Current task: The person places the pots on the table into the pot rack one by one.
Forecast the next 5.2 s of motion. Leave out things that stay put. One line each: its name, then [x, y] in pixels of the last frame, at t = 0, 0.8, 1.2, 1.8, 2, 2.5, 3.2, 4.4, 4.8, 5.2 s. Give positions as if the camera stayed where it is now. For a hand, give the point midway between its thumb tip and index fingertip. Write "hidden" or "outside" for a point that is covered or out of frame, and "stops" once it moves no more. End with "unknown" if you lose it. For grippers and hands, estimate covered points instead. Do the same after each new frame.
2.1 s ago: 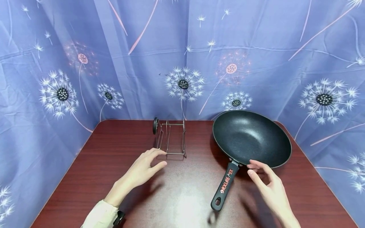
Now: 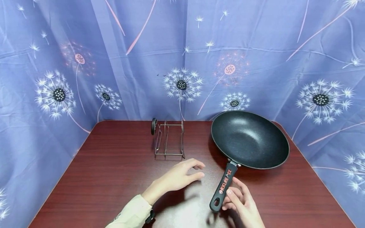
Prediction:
left hand: [206, 171] [221, 171] [227, 171] [234, 172] [236, 174] [237, 176] [239, 176] [241, 178] stops
right hand: [233, 184] [224, 186] [222, 186] [220, 187] [219, 187] [219, 187] [218, 188] [216, 190] [216, 192] [216, 196]

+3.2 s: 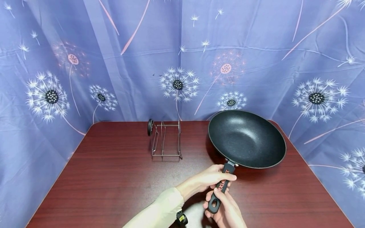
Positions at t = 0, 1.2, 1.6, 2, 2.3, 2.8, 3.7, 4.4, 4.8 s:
black wok with red-lettered handle: [245, 142] [245, 142] [245, 143] [245, 143] [242, 140] [242, 135] [234, 119] [226, 110] [224, 105]
left hand: [235, 176] [237, 177] [238, 179] [237, 179] [236, 179] [238, 177] [236, 166] [233, 166] [229, 162]
right hand: [215, 189] [213, 190] [213, 193] [212, 196] [212, 197] [213, 200] [214, 199] [213, 202] [209, 191]

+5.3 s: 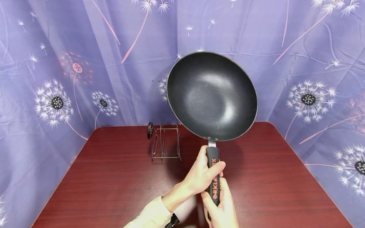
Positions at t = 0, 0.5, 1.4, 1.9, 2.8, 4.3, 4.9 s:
black wok with red-lettered handle: [212, 101] [199, 99] [172, 97] [158, 96] [145, 96] [161, 105] [169, 108]
left hand: [222, 160] [216, 157] [198, 156] [185, 156] [178, 157] [185, 161] [189, 162]
right hand: [206, 187] [203, 191] [190, 191] [182, 187] [176, 191] [181, 193] [182, 196]

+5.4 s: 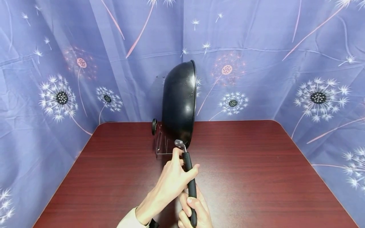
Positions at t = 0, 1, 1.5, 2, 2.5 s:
black wok with red-lettered handle: [180, 108] [182, 117] [187, 119] [188, 120] [190, 120]

